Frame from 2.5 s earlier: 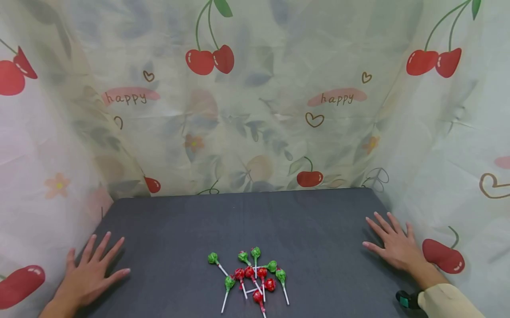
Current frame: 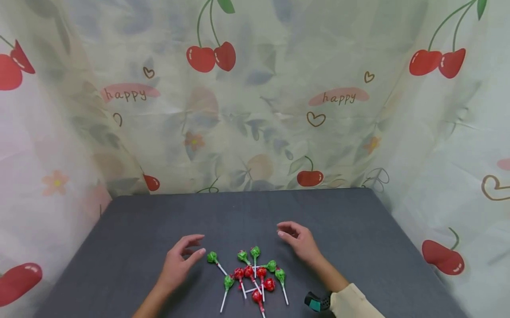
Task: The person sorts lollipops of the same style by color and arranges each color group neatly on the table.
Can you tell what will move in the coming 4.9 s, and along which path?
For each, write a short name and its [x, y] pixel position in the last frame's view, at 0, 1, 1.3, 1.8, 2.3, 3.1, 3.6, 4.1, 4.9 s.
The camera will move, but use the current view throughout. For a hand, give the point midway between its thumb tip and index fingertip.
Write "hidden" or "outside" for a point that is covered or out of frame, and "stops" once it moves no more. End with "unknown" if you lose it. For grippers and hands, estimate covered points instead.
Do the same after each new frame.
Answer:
green lollipop: [214, 260] [215, 260] [215, 259] [216, 245] [216, 219] stops
left hand: [206, 239] [219, 249] [218, 251] [218, 238] [220, 213] stops
right hand: [277, 227] [253, 244] stops

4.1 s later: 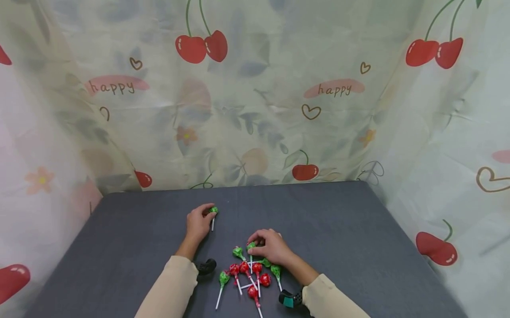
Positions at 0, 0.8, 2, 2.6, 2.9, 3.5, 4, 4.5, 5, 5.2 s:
green lollipop: [251, 251] [251, 249] [232, 216] [224, 215] stops
right hand: [248, 244] [248, 243] [233, 209] [225, 207] stops

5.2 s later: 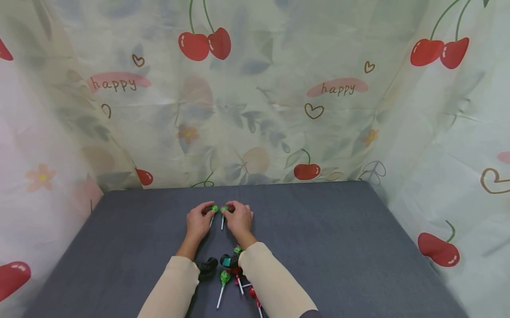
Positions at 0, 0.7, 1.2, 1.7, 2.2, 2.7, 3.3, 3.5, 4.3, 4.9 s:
green lollipop: [237, 250] [237, 250] [237, 250] [237, 250] [237, 250] [243, 254] [242, 253] [242, 253] [242, 226] [238, 217]
left hand: [215, 204] [214, 204] [214, 207] [229, 220] [238, 236] [242, 242] [243, 245] [244, 245] [244, 219] [240, 210]
right hand: [225, 205] [232, 202] [238, 208] [249, 225] [264, 241] [266, 250] stops

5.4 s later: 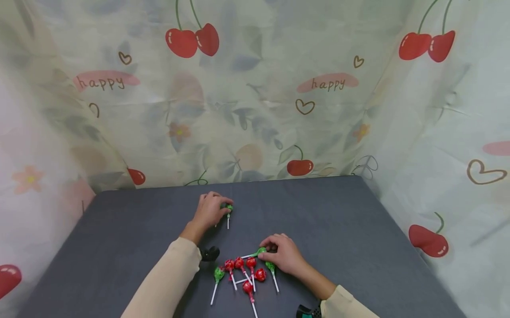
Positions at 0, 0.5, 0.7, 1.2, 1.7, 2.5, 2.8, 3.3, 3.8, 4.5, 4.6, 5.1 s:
green lollipop: [259, 253] [259, 252] [259, 252] [258, 252] [259, 250] [258, 245] [255, 236] [249, 219] [243, 214] [236, 211] stops
right hand: [259, 248] [260, 248] [260, 248] [259, 248] [260, 246] [260, 238] [257, 229] [250, 212] [244, 207] [237, 204] stops

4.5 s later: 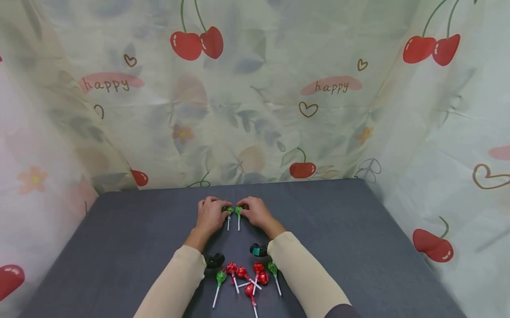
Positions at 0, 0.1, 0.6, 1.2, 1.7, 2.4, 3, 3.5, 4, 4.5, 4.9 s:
left hand: [232, 206] [232, 206] [233, 206] [233, 204] [235, 203] [237, 216] [231, 244] [225, 261] [226, 267] [226, 270] [224, 265]
right hand: [239, 206] [239, 207] [238, 206] [239, 206] [243, 204] [253, 219] [265, 246] [269, 258] [269, 262] stops

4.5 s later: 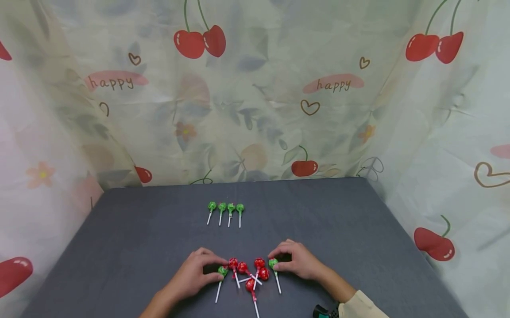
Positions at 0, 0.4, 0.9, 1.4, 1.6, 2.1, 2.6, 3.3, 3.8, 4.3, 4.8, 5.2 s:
green lollipop: [222, 275] [221, 271] [224, 238] [241, 214] [244, 211] [247, 209] [250, 211] stops
green lollipop: [274, 268] [274, 267] [274, 268] [274, 268] [274, 268] [274, 268] [274, 267] [273, 268] [275, 255] [267, 223] [263, 213] [259, 211]
left hand: [227, 265] [226, 261] [229, 232] [244, 207] [247, 204] [249, 201] [252, 204] stops
right hand: [270, 259] [270, 259] [270, 259] [270, 259] [270, 258] [270, 258] [270, 258] [271, 258] [272, 246] [265, 216] [261, 206] [258, 203]

